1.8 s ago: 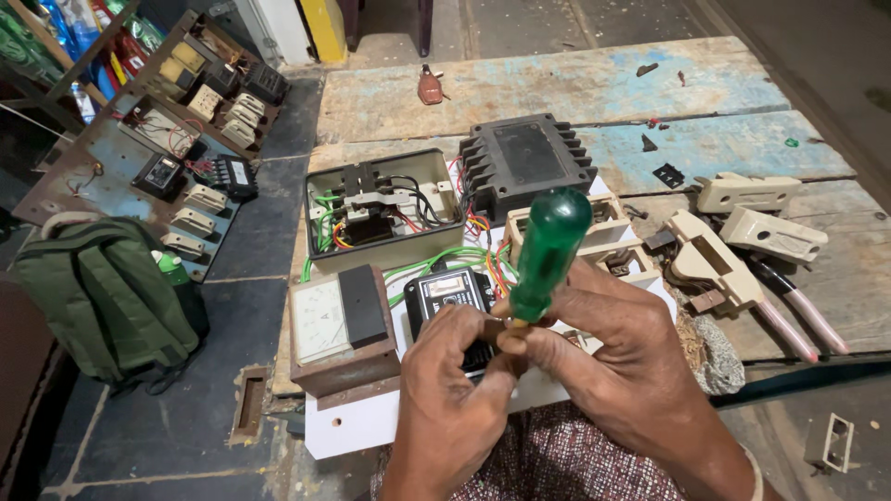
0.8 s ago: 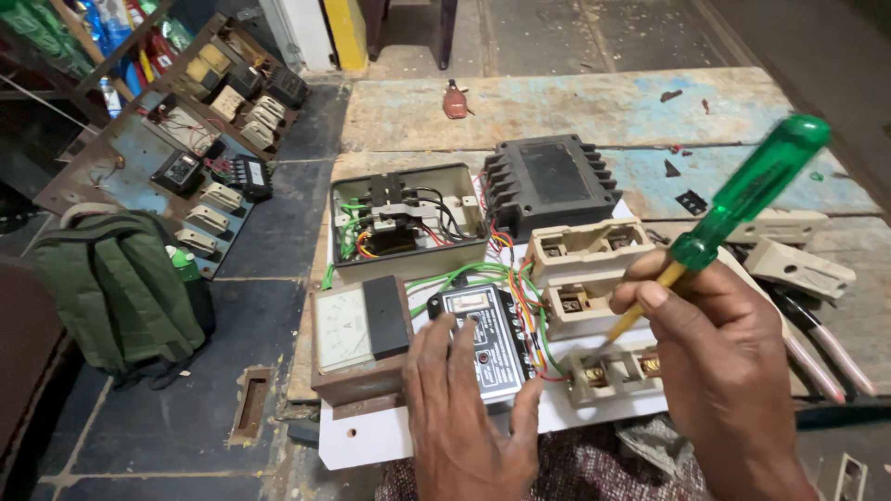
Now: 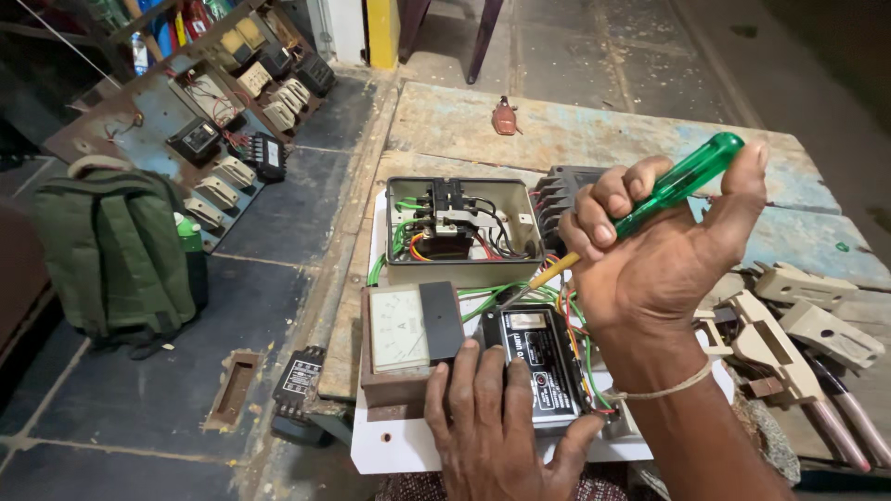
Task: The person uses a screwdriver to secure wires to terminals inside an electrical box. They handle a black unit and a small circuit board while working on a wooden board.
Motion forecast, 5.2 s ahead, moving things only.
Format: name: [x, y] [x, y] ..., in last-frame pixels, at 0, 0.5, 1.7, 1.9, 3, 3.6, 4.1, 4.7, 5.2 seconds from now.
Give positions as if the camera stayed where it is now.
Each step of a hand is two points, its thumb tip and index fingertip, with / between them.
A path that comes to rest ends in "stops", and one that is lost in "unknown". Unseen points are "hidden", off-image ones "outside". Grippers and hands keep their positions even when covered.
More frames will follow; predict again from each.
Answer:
green-handled screwdriver: [621, 227] [607, 237] [548, 241] [548, 248] [543, 221] [532, 227] [537, 229] [548, 230] [551, 234]
left hand: [601, 420]/[515, 363] [595, 419]/[518, 366] [593, 423]/[514, 364] [559, 400]/[513, 359] [479, 321]/[500, 290] [486, 301]/[506, 282] [486, 308]/[506, 290] [457, 285]/[472, 259] [448, 288]/[461, 269]
right hand: [773, 166]/[652, 218] [767, 187]/[624, 260] [598, 89]/[575, 182] [630, 76]/[577, 190] [586, 79]/[565, 181] [605, 88]/[555, 169] [606, 76]/[570, 170] [640, 110]/[589, 155] [559, 199]/[610, 126]

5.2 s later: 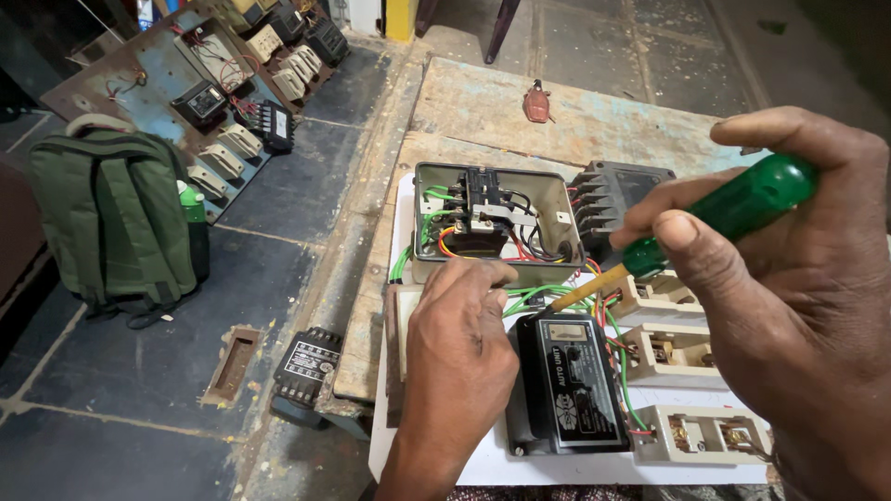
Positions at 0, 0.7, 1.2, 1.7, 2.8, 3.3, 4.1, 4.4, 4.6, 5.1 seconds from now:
green-handled screwdriver: [645, 256] [645, 232] [655, 247] [639, 245] [644, 243] [636, 237] [628, 243] [642, 248] [650, 255] [605, 240]
left hand: [494, 296]/[510, 277] [498, 296]/[514, 281] [500, 289]/[519, 276] [503, 292]/[519, 277] [497, 300]/[506, 284] [472, 367]/[450, 336] [475, 370]/[429, 322] stops
right hand: [666, 218]/[736, 137] [787, 80]/[700, 206] [831, 81]/[711, 213] [786, 76]/[710, 194] [783, 47]/[676, 192] [797, 80]/[698, 203] [774, 83]/[685, 196] [801, 77]/[681, 210] [824, 93]/[675, 215] [555, 266]/[557, 254]

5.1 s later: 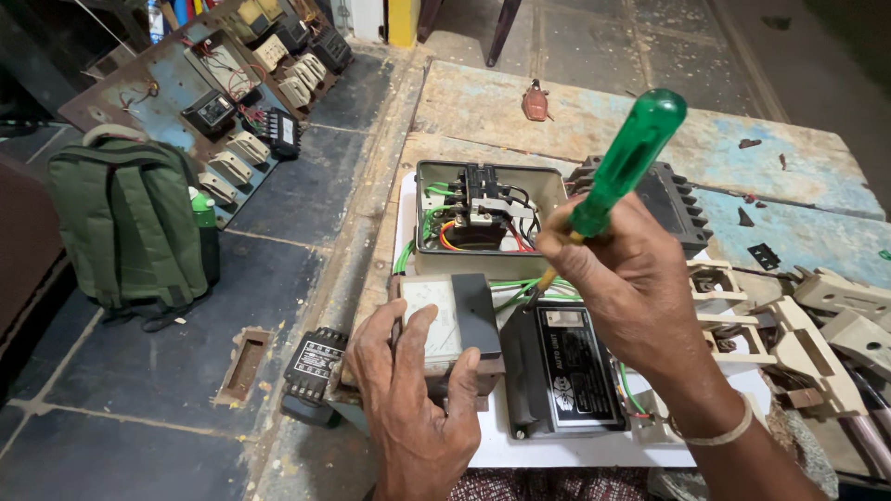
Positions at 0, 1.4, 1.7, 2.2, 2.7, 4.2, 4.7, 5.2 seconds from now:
green-handled screwdriver: [589, 220] [595, 215] [589, 201] [595, 218] [597, 219] [731, 198] [810, 276] [785, 316]
left hand: [474, 355]/[429, 310] [473, 357]/[430, 311] [473, 356]/[430, 311] [473, 357]/[431, 312] [472, 356]/[431, 311] [577, 323]/[562, 289] [560, 348]/[562, 333] [562, 441]/[570, 442]
right hand: [543, 245]/[546, 235] [551, 263]/[546, 242] [556, 259]/[545, 231] [552, 263]/[548, 239] [568, 262]/[555, 221] [693, 232]/[690, 191] [767, 308]/[765, 270] [742, 350]/[746, 308]

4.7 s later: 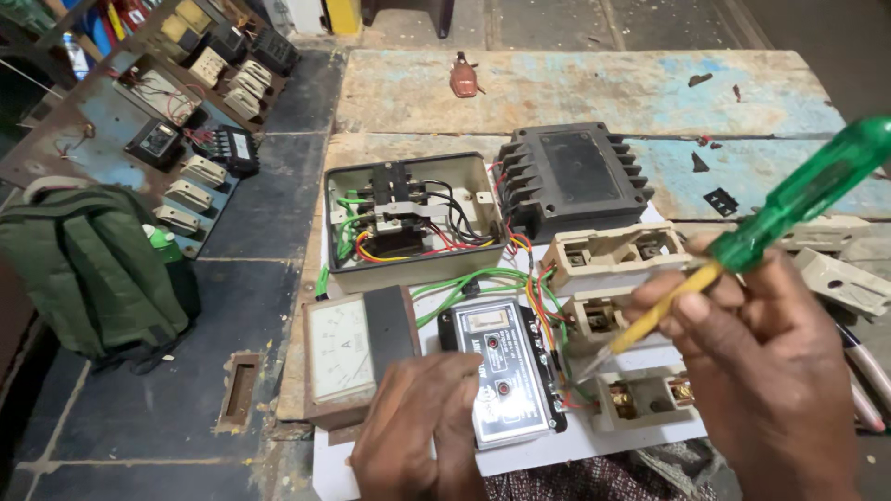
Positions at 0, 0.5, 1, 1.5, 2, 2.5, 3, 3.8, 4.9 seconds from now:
green-handled screwdriver: [735, 252] [720, 296] [728, 319] [721, 343] [713, 372] [686, 354] [665, 351] [652, 352] [635, 346]
left hand: [467, 375]/[470, 356] [506, 459]/[522, 454] [543, 473]/[550, 459] [545, 478]/[536, 434] [542, 471]/[531, 399] [548, 470]/[541, 396] [547, 472]/[541, 394] [535, 461]/[512, 414] [537, 450]/[519, 396]
right hand: [692, 295]/[690, 250] [676, 342]/[681, 291] [669, 362]/[695, 324] [654, 383]/[681, 335] [637, 406]/[647, 380] [617, 398]/[617, 363] [610, 401]/[595, 361] [596, 403]/[595, 368] [605, 406]/[593, 368]

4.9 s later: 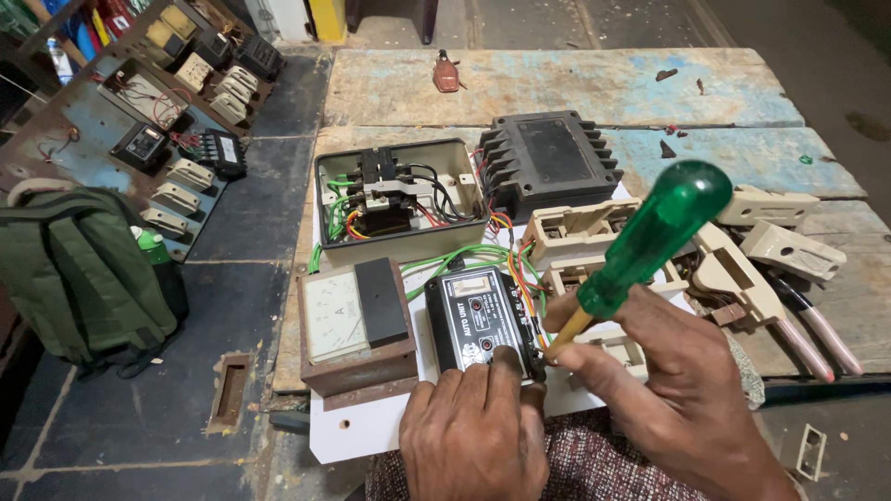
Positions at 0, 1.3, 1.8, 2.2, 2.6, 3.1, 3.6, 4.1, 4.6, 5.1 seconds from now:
green-handled screwdriver: [603, 295] [636, 311] [657, 305] [670, 296] [670, 298] [668, 304] [664, 299] [705, 258] [690, 273] [664, 287]
left hand: [519, 400]/[502, 353] [522, 403]/[504, 353] [525, 402]/[506, 353] [529, 399]/[506, 355] [531, 397]/[506, 355] [528, 400]/[506, 352] [532, 398]/[506, 355] [533, 393]/[487, 328] [501, 411]/[457, 253] [490, 401]/[444, 266]
right hand: [578, 351]/[567, 318] [578, 356]/[569, 323] [596, 347]/[583, 326] [605, 343]/[592, 317] [606, 339]/[596, 316] [601, 346]/[591, 322] [603, 342]/[589, 322] [662, 315]/[634, 298] [662, 323]/[630, 320] [646, 334]/[615, 328]

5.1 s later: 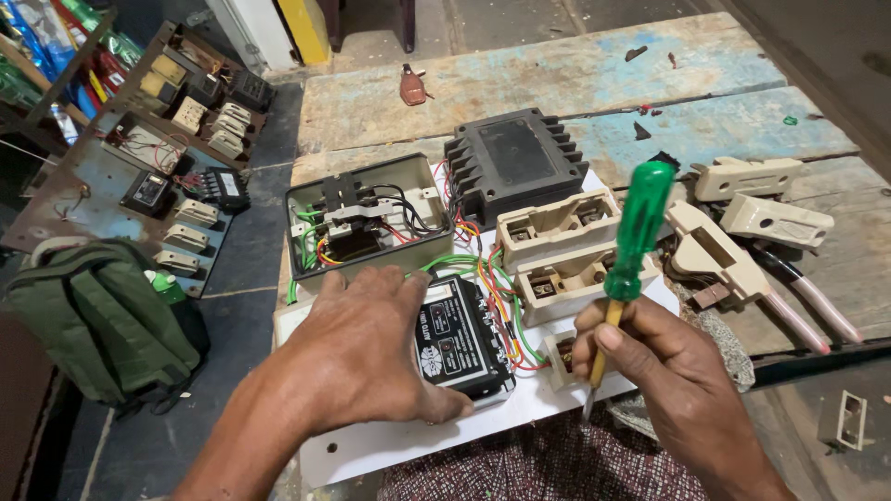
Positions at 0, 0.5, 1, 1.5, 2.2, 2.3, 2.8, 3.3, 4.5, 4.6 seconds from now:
green-handled screwdriver: [622, 284] [522, 328] [538, 321] [547, 327] [552, 327] [552, 326] [549, 328] [552, 331] [684, 287] [684, 287]
left hand: [452, 419]/[407, 287] [450, 392]/[407, 290] [450, 403]/[402, 303] [463, 417]/[416, 281] [491, 422]/[481, 404] [493, 442]/[480, 413] [472, 440]/[494, 377] [478, 444]/[503, 386] [467, 436]/[497, 383] [467, 435]/[497, 383]
right hand: [607, 334]/[580, 330] [513, 363]/[497, 346] [521, 361]/[508, 351] [520, 366]/[517, 360] [517, 374]/[521, 360] [518, 374]/[523, 359] [513, 375]/[515, 354] [523, 376]/[525, 359] [661, 289]/[611, 311] [663, 288]/[612, 311]

